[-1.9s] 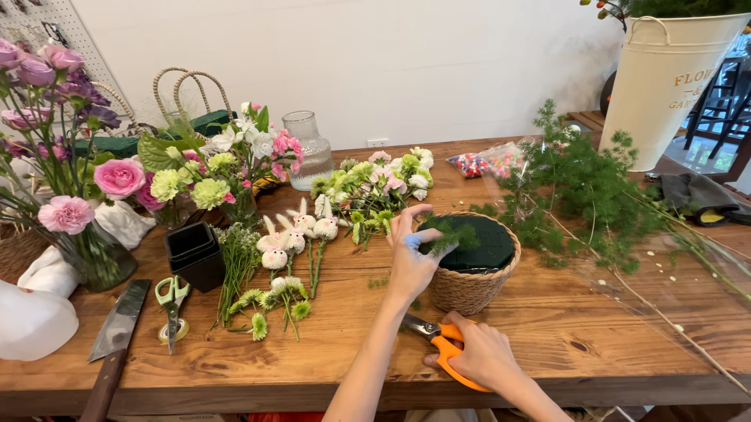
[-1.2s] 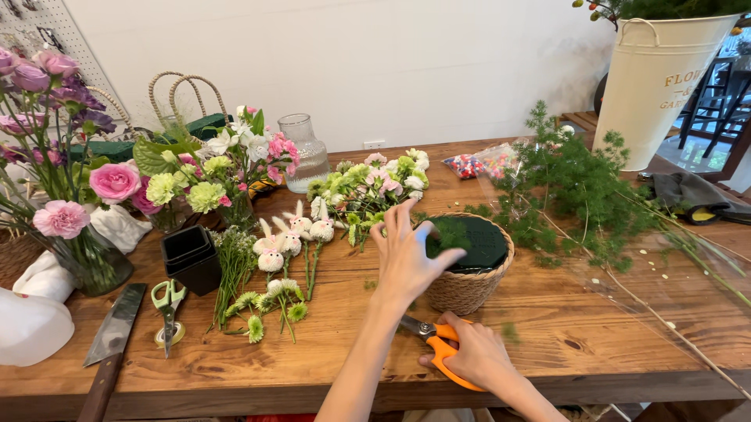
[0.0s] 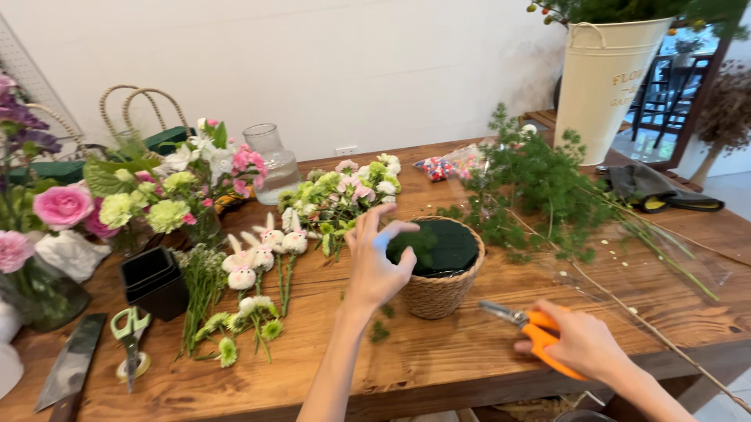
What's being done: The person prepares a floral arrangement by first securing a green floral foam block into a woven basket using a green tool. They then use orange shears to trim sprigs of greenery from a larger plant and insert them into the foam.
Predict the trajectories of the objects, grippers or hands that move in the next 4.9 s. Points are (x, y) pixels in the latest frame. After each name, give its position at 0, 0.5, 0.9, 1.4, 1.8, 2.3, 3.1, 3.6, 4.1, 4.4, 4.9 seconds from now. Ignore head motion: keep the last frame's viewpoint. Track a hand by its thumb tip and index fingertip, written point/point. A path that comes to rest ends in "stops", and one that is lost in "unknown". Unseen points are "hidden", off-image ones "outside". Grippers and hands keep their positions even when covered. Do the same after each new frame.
orange-handled shears: (537, 333) (583, 311) (608, 269) (559, 196) (544, 201) (578, 284) (564, 365) (573, 369) (579, 370) (579, 366) (577, 376)
feathery fern sprig: hidden hidden hidden hidden (520, 115) (465, 167) (507, 297) (488, 306) stops
left hand: (412, 251)/(418, 236) (494, 187)/(499, 172) (490, 139)/(487, 129) (533, 134)/(534, 130) (525, 130)/(531, 127) (459, 178)/(454, 158) (511, 318)/(503, 287) (486, 324)/(486, 296) (488, 329)/(488, 298) (489, 330)/(486, 300) (501, 332)/(496, 302)
right hand: (525, 347)/(534, 319) (553, 319)/(566, 307) (584, 276)/(596, 259) (557, 200)/(562, 185) (545, 206)/(550, 191) (538, 275)/(557, 286) (538, 326)/(527, 352) (547, 334)/(535, 359) (542, 376)/(555, 370) (541, 367)/(557, 371) (558, 328)/(538, 376)

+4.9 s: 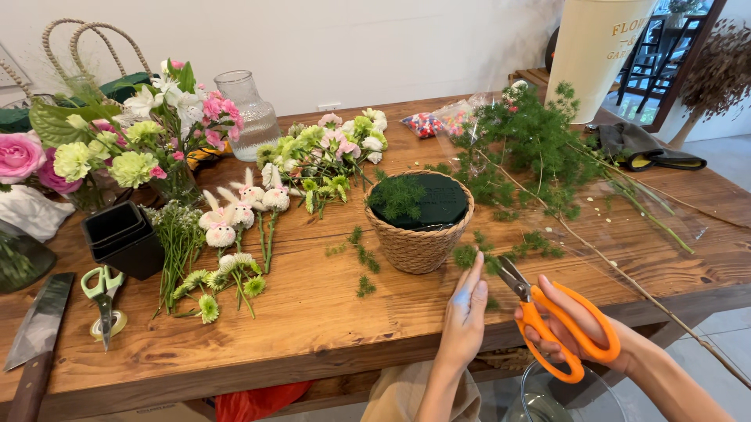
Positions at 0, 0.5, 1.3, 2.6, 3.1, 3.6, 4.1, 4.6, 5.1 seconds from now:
orange-handled shears: (554, 321) (552, 317) (558, 293) (533, 296) (532, 296) (534, 297) (573, 271) (618, 265) (624, 258)
feathery fern sprig: (474, 257) (473, 255) (487, 265) (432, 196) (427, 202) (429, 202) (428, 200) stops
left hand: (483, 281)/(480, 253) (479, 276)/(481, 251) (487, 283)/(489, 285) (418, 205)/(417, 187) (403, 211)/(414, 186) (405, 211)/(417, 187) (481, 178)/(488, 157) (485, 206)/(495, 193) (485, 199)/(494, 181)
right hand: (539, 277)/(516, 323) (526, 278)/(514, 313) (524, 301)/(536, 280) (507, 306)/(529, 281) (507, 307)/(529, 281) (508, 306)/(528, 279) (559, 273)/(577, 256) (626, 277)/(621, 256) (626, 263)/(626, 250)

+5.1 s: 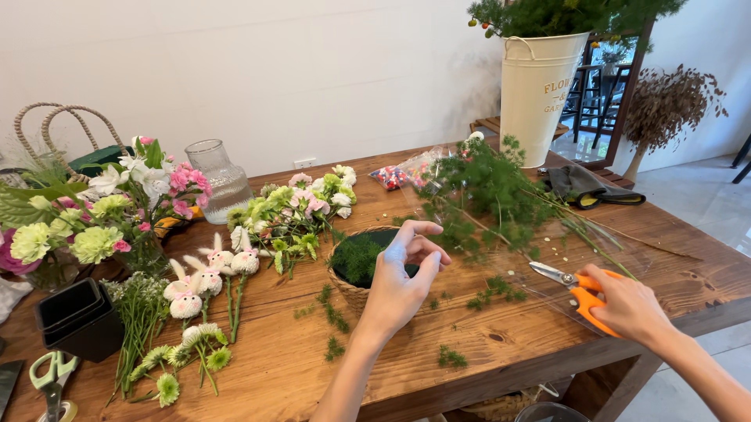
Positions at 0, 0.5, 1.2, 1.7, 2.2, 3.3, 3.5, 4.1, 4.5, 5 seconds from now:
orange-handled shears: (584, 293) (620, 257) (627, 248) (572, 263) (567, 267) (557, 265) (548, 308) (379, 356) (360, 401) (351, 412)
long asparagus fern branch: (479, 207) (495, 165) (489, 144) (473, 192) stops
branched fern sprig: hidden hidden hidden (450, 224) (456, 231) (486, 268) (439, 295) (302, 302) (293, 305) (300, 342)
left hand: (436, 253)/(443, 236) (446, 257)/(455, 240) (474, 227)/(457, 214) (455, 221)/(454, 224) (453, 226)/(455, 229) (479, 274)/(483, 267) (430, 300)/(431, 296) (297, 298)/(293, 309) (295, 318)/(292, 312) (308, 352)/(306, 343)
right hand: (587, 298)/(585, 285) (616, 261)/(619, 256) (594, 253)/(596, 244) (565, 262)/(572, 262) (557, 275)/(563, 252) (536, 271)/(554, 266) (513, 315)/(536, 307) (348, 371)/(366, 356) (331, 366)/(323, 407) (325, 371)/(322, 415)

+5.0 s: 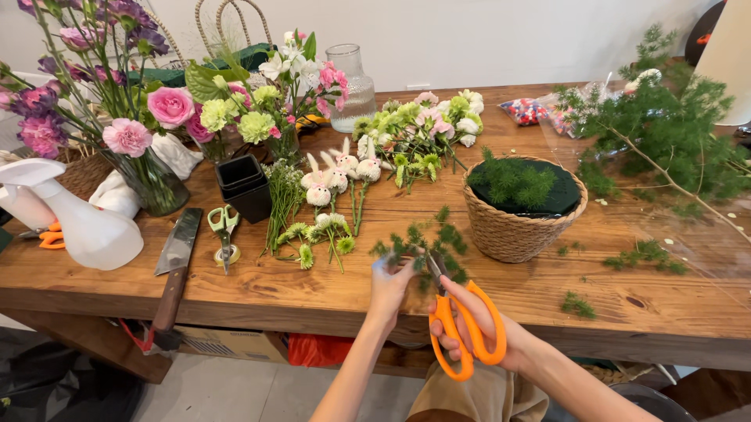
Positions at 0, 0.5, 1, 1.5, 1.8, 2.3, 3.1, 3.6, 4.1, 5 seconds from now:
orange-handled shears: (460, 319) (461, 322) (458, 321) (455, 315) (467, 317) (491, 295) (488, 293) (506, 305) stops
branched fern sprig: (417, 247) (404, 253) (401, 251) (388, 244) (380, 231) (405, 240) (420, 242) (516, 137) (577, 176) (556, 198)
left hand: (423, 257)/(421, 250) (400, 250)/(401, 247) (397, 251)/(397, 246) (398, 253)/(377, 232) (379, 234)/(374, 224) (407, 242)/(390, 192) (427, 248)/(415, 204) (510, 143)/(494, 94) (577, 176)/(589, 145) (534, 204)/(562, 182)
right hand: (442, 277)/(432, 313) (439, 282)/(430, 319) (434, 282)/(429, 318) (433, 274)/(428, 313) (443, 283)/(436, 315) (457, 299)/(474, 284) (451, 297)/(488, 295) (478, 320)/(503, 293) stops

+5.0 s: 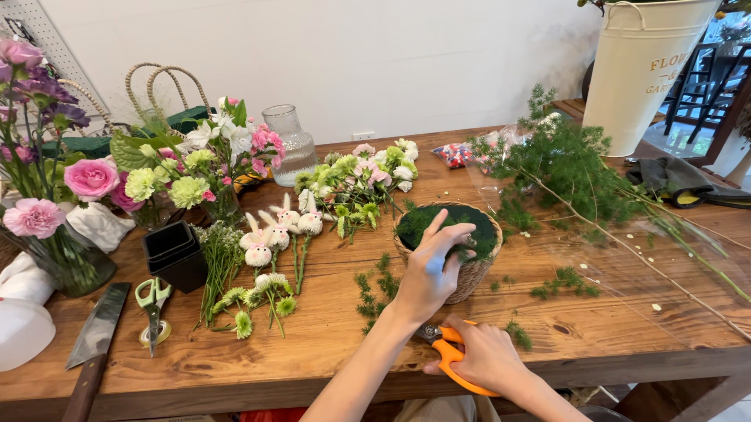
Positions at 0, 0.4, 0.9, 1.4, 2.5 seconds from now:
branched fern sprig: (472, 244) (475, 243) (427, 256) (437, 258) (445, 257)
left hand: (455, 250)/(473, 229) (455, 250)/(485, 235) (429, 248)/(436, 227) (425, 256)/(443, 249) (417, 252)/(453, 240)

